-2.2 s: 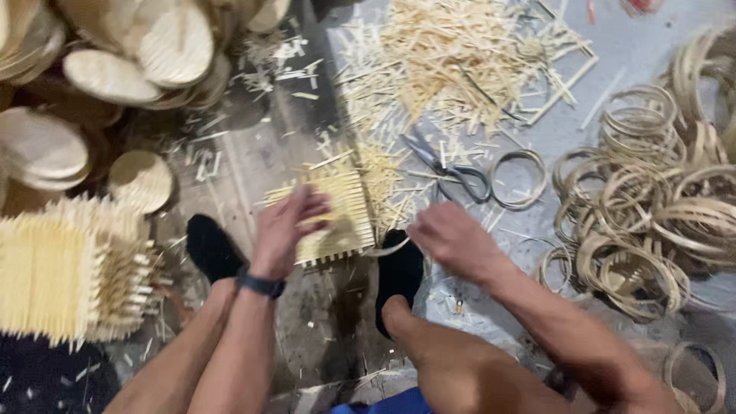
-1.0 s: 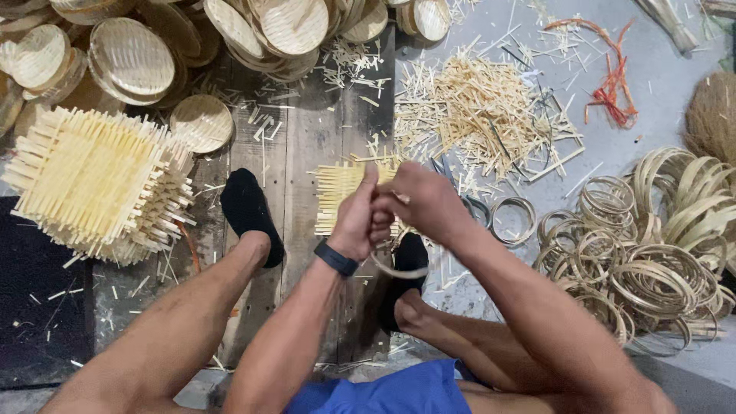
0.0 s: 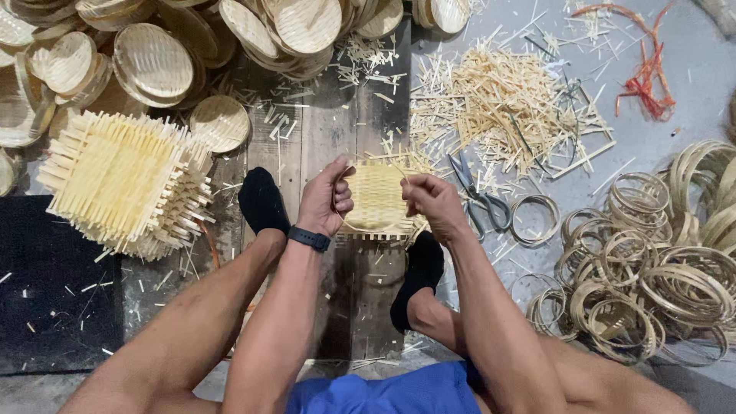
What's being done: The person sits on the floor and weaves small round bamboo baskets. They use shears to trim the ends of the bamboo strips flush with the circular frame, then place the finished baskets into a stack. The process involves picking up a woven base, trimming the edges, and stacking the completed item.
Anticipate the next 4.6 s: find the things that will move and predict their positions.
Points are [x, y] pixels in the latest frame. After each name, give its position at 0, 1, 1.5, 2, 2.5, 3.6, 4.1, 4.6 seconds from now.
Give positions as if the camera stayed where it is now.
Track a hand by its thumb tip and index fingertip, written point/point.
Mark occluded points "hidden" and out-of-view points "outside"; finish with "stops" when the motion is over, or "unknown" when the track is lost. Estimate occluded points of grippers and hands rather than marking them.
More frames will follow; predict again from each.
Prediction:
thin bamboo hoop: [378, 198] [365, 199] [365, 203] [361, 205] [368, 201] stops
left hand: [343, 162]/[344, 174] [337, 196]/[331, 191] [336, 201]/[331, 192] [333, 201]/[327, 194] [369, 173]/[371, 164] [334, 175]/[329, 175] [359, 176]/[346, 163] [347, 222]/[354, 215]
right hand: [409, 184]/[404, 185] [394, 195]/[398, 190] [393, 198]/[397, 192] [391, 200]/[394, 195] [360, 221]/[355, 237] [358, 167]/[366, 169] [418, 151]/[421, 147] [472, 223]/[483, 211]

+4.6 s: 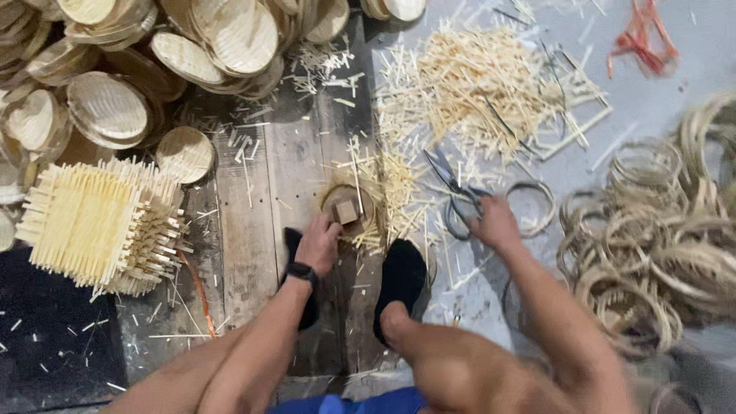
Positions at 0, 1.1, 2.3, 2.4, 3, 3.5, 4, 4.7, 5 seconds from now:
large metal shears: [455, 192] [405, 208] [404, 201] [401, 200] [409, 205] [410, 205] [408, 203] stops
left hand: [334, 236]/[338, 229] [357, 218]/[351, 189] [364, 218]/[354, 192] [362, 219]/[355, 190] [359, 226]/[350, 193] [356, 228]/[364, 200] [362, 224]/[346, 195] [348, 230]/[364, 204] [364, 228]/[365, 200]
right hand: [469, 219]/[481, 204] [416, 223]/[430, 209] [415, 213]/[431, 197] [416, 211]/[429, 198] [425, 211]/[435, 201] [425, 214]/[439, 203] [422, 210]/[435, 200] [410, 213]/[424, 199] [419, 211]/[432, 201]

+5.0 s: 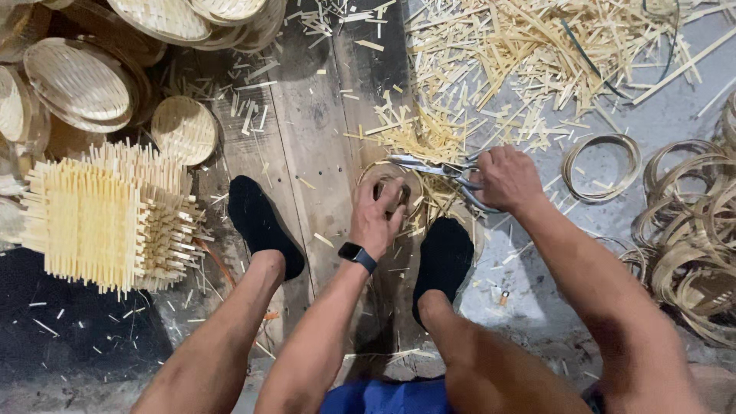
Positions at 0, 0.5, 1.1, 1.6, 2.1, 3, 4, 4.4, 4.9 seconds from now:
large metal shears: [449, 170] [453, 172] [446, 174] [495, 139] [504, 135] stops
woven bamboo basket base: [390, 192] [390, 193] [390, 193] [391, 194] [404, 201] [399, 197] [399, 186] [370, 198] hidden
thin bamboo hoop: [390, 192] [390, 193] [390, 193] [391, 194] [404, 201] [399, 197] [399, 186] [370, 198] hidden
round wooden mold with block handle: [391, 192] [391, 193] [392, 194] [392, 194] [404, 203] [399, 194] [414, 200] [438, 200] [425, 203]
left hand: [400, 209]/[400, 178] [386, 213]/[407, 191] [381, 211]/[407, 194] [392, 213]/[411, 193] [379, 186]/[371, 175] [366, 197]/[375, 193] [396, 187]/[398, 182] [354, 165]/[353, 179] [281, 67]/[282, 54]
right hand: [469, 179]/[487, 166] [480, 176]/[491, 167] [461, 183]/[484, 168] [496, 165]/[531, 151] [425, 186]/[431, 183] [429, 200]/[429, 203] [407, 204]/[411, 205] [458, 201]/[437, 214] [442, 203]/[427, 213]

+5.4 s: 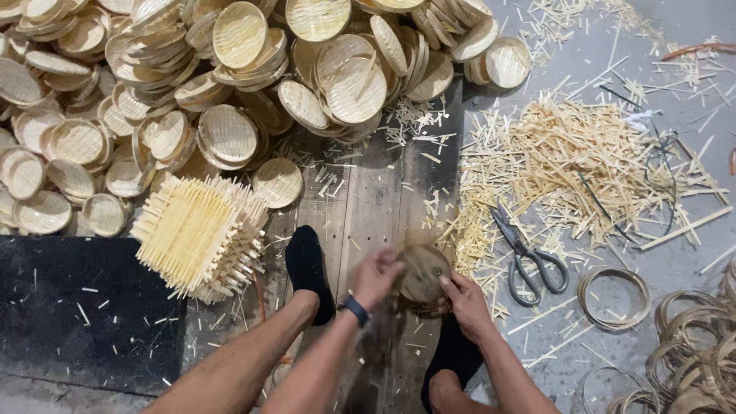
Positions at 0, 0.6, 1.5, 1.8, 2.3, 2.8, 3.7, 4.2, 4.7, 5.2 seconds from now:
woven bamboo basket base: [187, 233] [184, 225] [426, 257] [417, 260] [422, 257] [434, 261] stops
thin bamboo hoop: [614, 299] [614, 299] [614, 299] [614, 299] [614, 299] [627, 301] [604, 350] [595, 363] [606, 360] [585, 371]
thin bamboo hoop: hidden hidden hidden hidden hidden [620, 302] [591, 349] [583, 372] [660, 401] [660, 401]
left hand: [399, 267]/[391, 253] [211, 237]/[209, 231] [410, 285]/[399, 260] [389, 262]/[382, 254] [389, 259]/[381, 251] [357, 258]/[342, 248] [574, 312]/[576, 303] [559, 318]/[568, 324] [567, 321]/[574, 320] [588, 324]/[594, 348]
right hand: [441, 280]/[435, 282] [438, 275]/[432, 278] [446, 271]/[449, 266] [437, 273]/[449, 272] [440, 272]/[454, 268] [631, 323]/[639, 337] [615, 346]/[626, 321] [617, 354]/[636, 356] [667, 356]/[673, 352] [625, 332]/[633, 329]

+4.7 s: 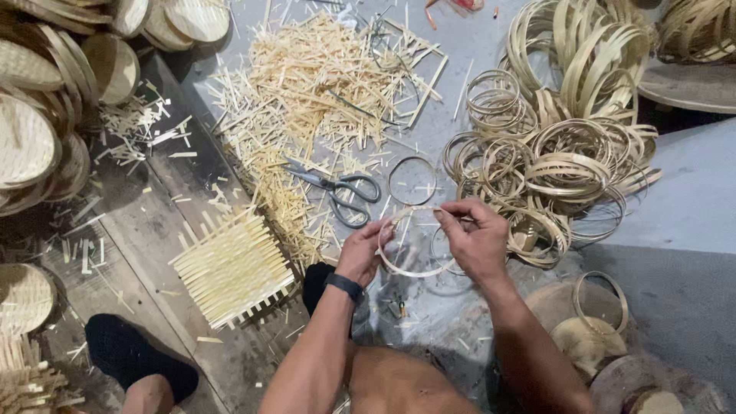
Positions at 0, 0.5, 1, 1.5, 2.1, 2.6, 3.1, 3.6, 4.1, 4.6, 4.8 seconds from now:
thin bamboo hoop: [416, 241] [404, 263] [365, 260] [384, 156] [404, 43] stops
thin bamboo hoop: [452, 250] [452, 250] [452, 250] [367, 256] [329, 317] [285, 383] [206, 334] [220, 324] [225, 281] [229, 272] [230, 271]
left hand: [385, 226]/[391, 220] [385, 227]/[401, 240] [307, 235]/[302, 224] [280, 270]/[276, 262] [238, 240]/[293, 253] [149, 297]/[212, 291] [133, 288]/[159, 291] [182, 273]/[196, 294] [199, 278]/[192, 272] [207, 277]/[198, 272] [207, 275]/[201, 269]
right hand: [439, 213]/[441, 208] [409, 215]/[411, 210] [385, 236]/[383, 228] [368, 247]/[362, 230] [281, 285]/[279, 265] [218, 342]/[208, 312] [235, 236]/[241, 261] [239, 247]/[261, 264] [261, 247]/[266, 238] [266, 243]/[271, 234] [266, 242]/[271, 234]

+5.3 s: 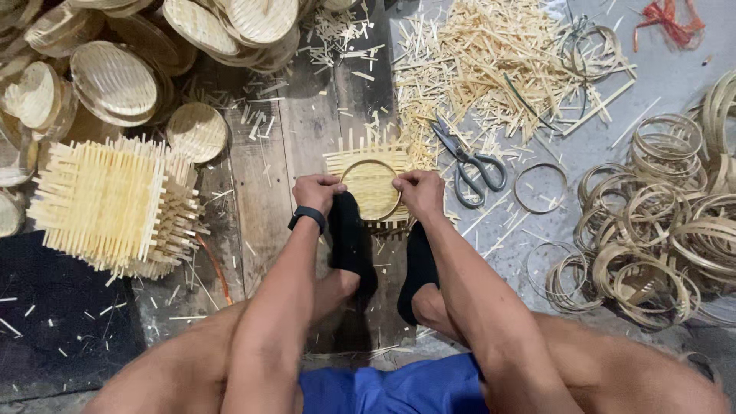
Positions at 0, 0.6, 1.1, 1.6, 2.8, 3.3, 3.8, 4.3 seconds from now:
large metal shears: [465, 160] [465, 160] [465, 160] [465, 160] [458, 165] [453, 180] [425, 196] [416, 190]
left hand: [342, 186]/[335, 179] [346, 184]/[338, 181] [376, 160]/[369, 164] [374, 157]/[369, 160] [364, 224]/[366, 212] [373, 199]/[382, 177] [383, 199]/[373, 176] [381, 202]/[374, 172]
right hand: [396, 181]/[401, 177] [398, 178]/[404, 175] [368, 222]/[368, 235] [382, 204]/[381, 219] [486, 195]/[493, 189] [463, 206]/[470, 193] [431, 209]/[450, 193] [439, 197]/[448, 183]

